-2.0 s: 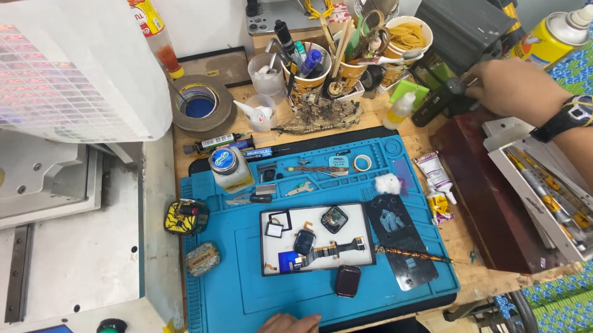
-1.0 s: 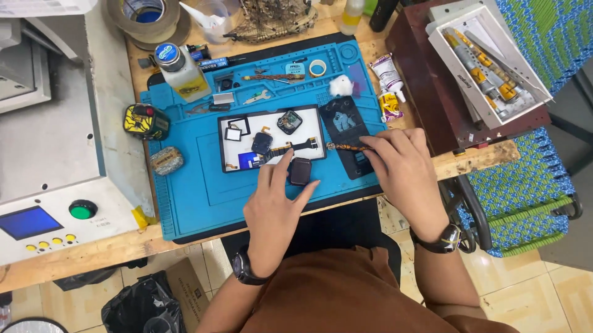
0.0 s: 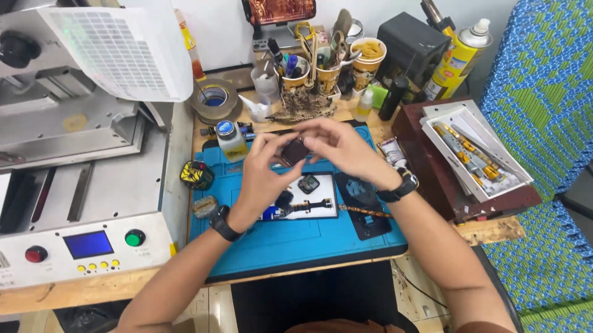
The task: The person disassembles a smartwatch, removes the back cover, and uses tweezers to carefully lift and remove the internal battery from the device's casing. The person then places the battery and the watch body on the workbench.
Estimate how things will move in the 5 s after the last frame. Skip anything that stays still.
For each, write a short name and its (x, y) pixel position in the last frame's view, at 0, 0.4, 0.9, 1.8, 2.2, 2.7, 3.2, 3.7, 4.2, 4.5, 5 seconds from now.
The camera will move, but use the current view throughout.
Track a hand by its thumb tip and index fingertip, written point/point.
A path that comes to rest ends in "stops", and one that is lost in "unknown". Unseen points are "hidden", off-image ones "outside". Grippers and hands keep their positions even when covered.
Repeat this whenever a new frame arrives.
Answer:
orange patterned craft knife with skull end: (367, 212) (367, 212) (367, 212) (351, 193) (359, 116) (348, 132) (348, 149) (343, 155) (340, 154) (341, 155) (345, 146)
left hand: (302, 161)/(296, 133) (299, 169)/(292, 139) (302, 172)/(294, 146) (296, 160)/(297, 143) (294, 159)/(297, 145) (291, 156)/(295, 145) (284, 153)/(288, 143) stops
right hand: (306, 138)/(296, 123) (299, 155)/(290, 135) (317, 138)/(312, 132) (359, 198)/(367, 196) (364, 122)/(364, 122) (347, 144)/(353, 134) (343, 160)/(347, 146) (342, 167)/(345, 156) (341, 167)/(350, 158) (341, 168)/(350, 157) (347, 162)/(353, 152)

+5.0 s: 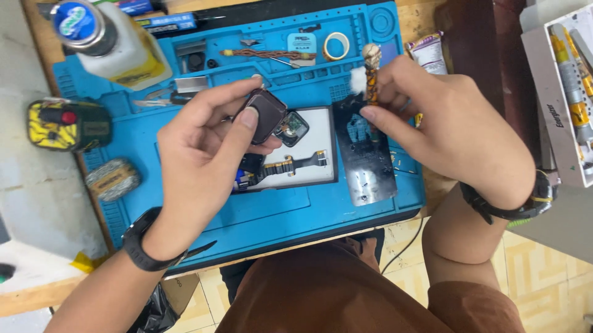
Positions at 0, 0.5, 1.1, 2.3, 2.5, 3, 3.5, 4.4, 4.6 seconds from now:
dark glossy smartwatch screen: (262, 116) (248, 147) (219, 168) (204, 186) (204, 189) (203, 196) (202, 204) stops
open smartwatch body with exposed circuitry: (292, 129) (292, 129) (287, 135) (292, 144) (286, 134) (286, 142) (303, 200) (308, 218) (310, 211)
orange patterned craft knife with skull end: (372, 81) (367, 129) hidden hidden (347, 149) (347, 149) (347, 149) (347, 149) hidden
left hand: (251, 115)/(256, 85) (265, 162)/(261, 113) (227, 177)/(218, 134) (228, 168)/(228, 128) (276, 210)/(257, 138) (282, 211)/(266, 150) (303, 276)/(289, 262) (308, 288)/(299, 291) (306, 287)/(290, 284)
right hand: (370, 117)/(386, 98) (384, 141)/(388, 133) (299, 157)/(284, 144) (297, 182)/(282, 154) (287, 181)/(265, 157) (291, 193)/(273, 163) (319, 247)/(301, 204) (315, 250)/(293, 214) (328, 250)/(314, 210)

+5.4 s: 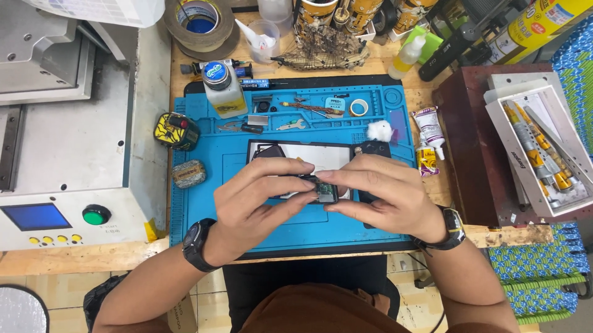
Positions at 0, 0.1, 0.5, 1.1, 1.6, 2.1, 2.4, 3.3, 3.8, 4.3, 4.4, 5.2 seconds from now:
open smartwatch body with exposed circuitry: (322, 190) (322, 189) (319, 186) (320, 187) (322, 196) (321, 198) (322, 198) (311, 161) (306, 167) (310, 175) (315, 184) (287, 160)
metal tweezers: (551, 139) (551, 139) (551, 139) (551, 139) (551, 139) (551, 139) (551, 139) (551, 139) (551, 139) (551, 139) (544, 137) (460, 93)
left hand: (313, 192)/(312, 183) (312, 189)/(313, 181) (309, 184)/(311, 177) (306, 178)/(306, 170) (313, 202)/(302, 182) (314, 209)/(295, 191) (313, 208)/(296, 194) (315, 183)/(312, 137) (316, 186)/(320, 149) (322, 193)/(322, 162) (325, 201)/(328, 171) (303, 172)/(298, 144)
right hand: (326, 199)/(322, 174) (326, 197)/(321, 173) (324, 199)/(320, 171) (330, 202)/(323, 167) (330, 208)/(324, 178) (332, 206)/(324, 185) (333, 207)/(325, 189) (343, 157)/(332, 128) (386, 116)/(385, 112) outside (579, 160)/(580, 157) (434, 99)/(432, 101)

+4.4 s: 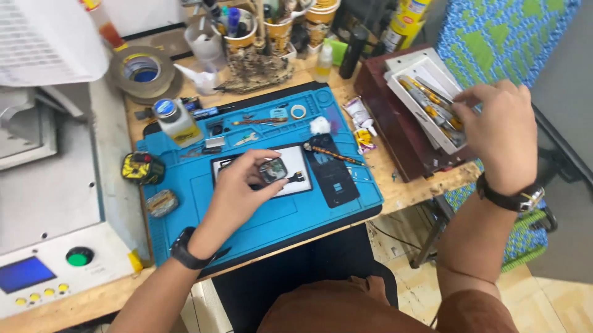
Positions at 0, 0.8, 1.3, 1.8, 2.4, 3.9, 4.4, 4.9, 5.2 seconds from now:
open smartwatch body with exposed circuitry: (272, 170) (244, 157) (274, 168) stops
metal tweezers: (437, 93) (352, 71) (312, 106) (291, 108) (265, 132) (261, 130) stops
white cotton wad: (320, 126) (320, 126) (317, 126) (290, 122) (255, 142) (257, 145) stops
left hand: (284, 183)/(280, 157) (260, 164)/(250, 142) (279, 177)/(276, 148) (269, 159)/(262, 141) (249, 144)/(243, 139) (242, 143)/(245, 142) stops
right hand: (460, 101)/(461, 99) (330, 77)/(332, 80) (317, 123)/(316, 111) (291, 120)/(295, 113) (257, 143)/(250, 129) (257, 139)/(257, 144) (257, 138)/(260, 143) stops

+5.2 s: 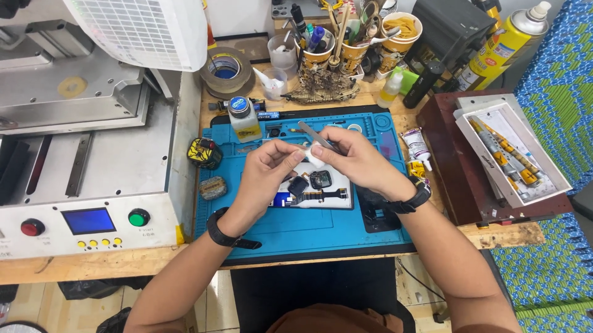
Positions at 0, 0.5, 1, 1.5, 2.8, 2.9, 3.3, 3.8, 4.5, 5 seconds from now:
metal tweezers: (320, 139) (321, 137) (322, 141) (323, 142) (399, 104) (407, 93) (388, 103) (380, 115) (366, 130) (357, 138)
white cotton wad: (314, 155) (315, 155) (318, 151) (317, 152) (390, 139) (390, 139) hidden hidden hidden hidden
left hand: (301, 151)/(303, 152) (300, 152)/(302, 153) (302, 153)/(302, 152) (300, 152)/(303, 153) (288, 139)/(293, 132) (285, 138)/(292, 136) (300, 147)/(300, 146) (298, 150)/(303, 146) (278, 132)/(290, 160) (264, 133)/(276, 148)
right hand: (313, 147)/(318, 156) (314, 147)/(317, 155) (308, 160)/(316, 163) (310, 160)/(319, 166) (392, 109)/(408, 105) (399, 94)/(407, 97) (372, 96)/(365, 114) (368, 108)/(346, 128) (338, 127)/(328, 130) (329, 144)/(325, 128)

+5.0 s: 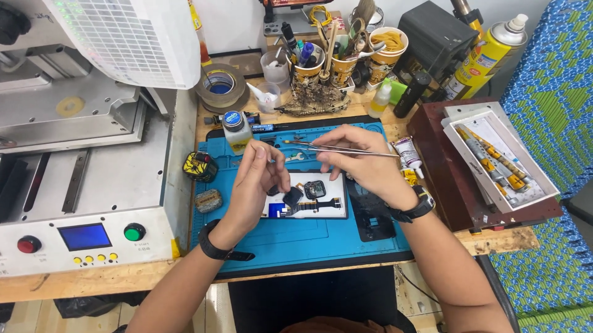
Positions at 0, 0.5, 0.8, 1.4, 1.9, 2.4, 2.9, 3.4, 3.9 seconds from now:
metal tweezers: (347, 151) (365, 133) (358, 143) (353, 145) (353, 150) (350, 154) (352, 154) (350, 150) (315, 97)
left hand: (257, 148)/(269, 162) (297, 170)/(293, 165) (289, 163)/(289, 170) (291, 165)/(288, 162) (294, 167)/(294, 162) (293, 167)/(295, 168) (294, 165)/(297, 175) (284, 155)/(295, 175) (233, 132)/(223, 114)
right hand: (320, 157)/(317, 142) (343, 131)/(329, 138) (327, 150)/(321, 146) (327, 151)/(321, 147) (324, 158)/(317, 155) (319, 163)/(313, 158) (319, 165)/(313, 162) (322, 155)/(317, 154) (283, 98)/(280, 102)

